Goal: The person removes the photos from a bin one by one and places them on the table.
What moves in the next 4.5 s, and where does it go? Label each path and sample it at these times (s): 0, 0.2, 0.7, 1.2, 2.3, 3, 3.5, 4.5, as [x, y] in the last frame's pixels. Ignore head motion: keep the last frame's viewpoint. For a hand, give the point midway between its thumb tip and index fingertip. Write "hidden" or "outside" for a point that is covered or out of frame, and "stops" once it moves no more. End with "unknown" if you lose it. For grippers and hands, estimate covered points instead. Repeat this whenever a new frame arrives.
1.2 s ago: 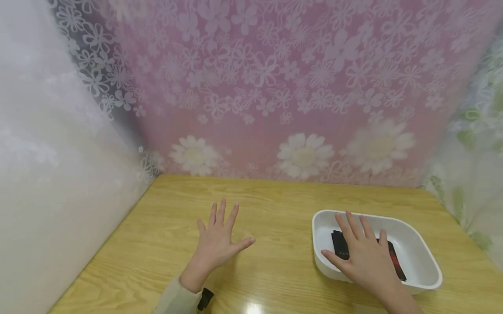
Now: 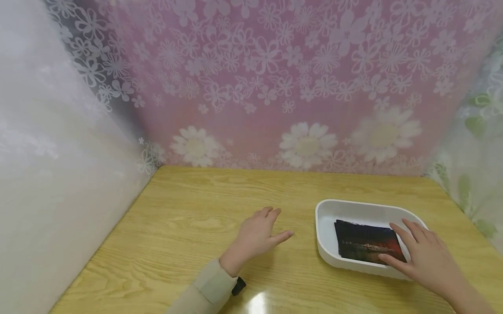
dark photo of a ship at sunset: [369, 242] [369, 242] [369, 242] [369, 242] [373, 244] [374, 243] [376, 242] [377, 230]
left hand: [291, 220] [303, 221] [336, 217] [359, 222] [358, 237] [356, 239] [359, 236] [357, 218]
right hand: [389, 240] [397, 241] [400, 240] [399, 238] [400, 237] [399, 237] [400, 236] [402, 234]

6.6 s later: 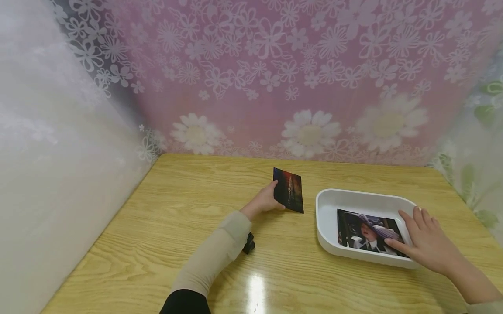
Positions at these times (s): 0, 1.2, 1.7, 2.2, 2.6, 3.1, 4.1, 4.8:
left hand: [287, 192] [291, 200] [312, 188] [352, 202] [360, 216] [362, 228] [360, 225] [362, 222]

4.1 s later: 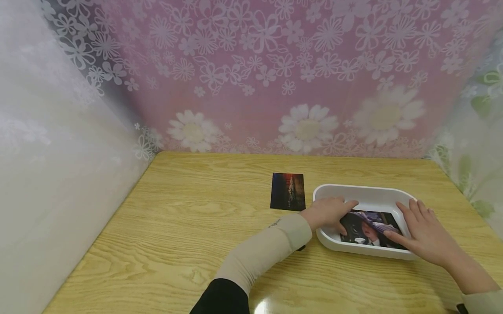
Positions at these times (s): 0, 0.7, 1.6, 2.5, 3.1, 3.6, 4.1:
photo of a woman in a purple hat: [371, 229] [373, 228] [373, 228] [374, 228] [372, 226] [368, 224] [364, 203]
left hand: [358, 219] [360, 216] [359, 219] [360, 216] [359, 216] [358, 218] [352, 200]

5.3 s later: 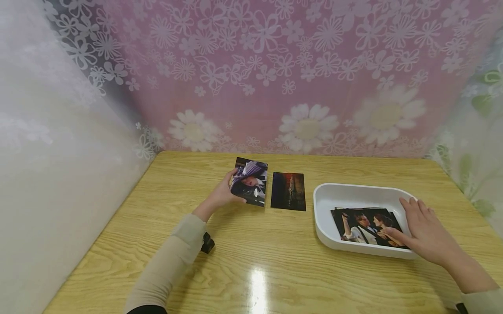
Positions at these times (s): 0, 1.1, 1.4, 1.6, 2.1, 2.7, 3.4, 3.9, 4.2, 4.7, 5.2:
photo of a woman in a purple hat: [249, 181] [244, 190] stops
left hand: [248, 184] [243, 193] [243, 194] [243, 194] [246, 190] [284, 183] [337, 194] [356, 204] [362, 210] [363, 220] [362, 222]

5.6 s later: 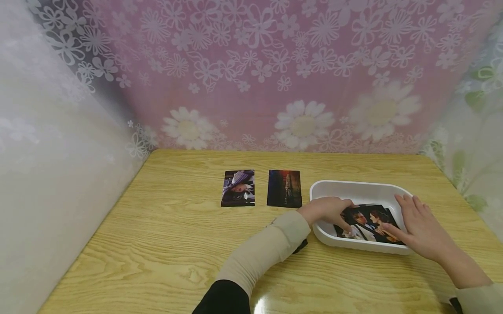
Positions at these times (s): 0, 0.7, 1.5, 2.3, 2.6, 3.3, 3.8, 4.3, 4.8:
photo of a dancing couple: [366, 224] [367, 223] [372, 220] [351, 187] [310, 168] [213, 166] [195, 179] [196, 184] [198, 185]
left hand: [358, 218] [359, 212] [360, 211] [340, 185] [300, 171] [211, 173] [192, 184] [193, 191] [194, 194]

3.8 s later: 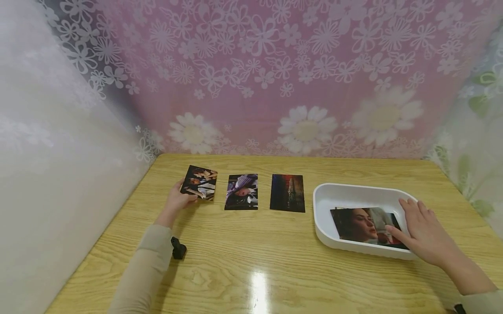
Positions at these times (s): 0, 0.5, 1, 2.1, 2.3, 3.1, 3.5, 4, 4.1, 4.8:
close-up photo of a woman's face: [364, 227] [364, 227] [364, 227] [364, 227] [364, 227] [364, 227] [369, 233] [369, 233] [370, 233] [374, 232]
left hand: [196, 187] [197, 194] [198, 197] [310, 193] [330, 201] [360, 225] [355, 230] [356, 227] [357, 225] [363, 220]

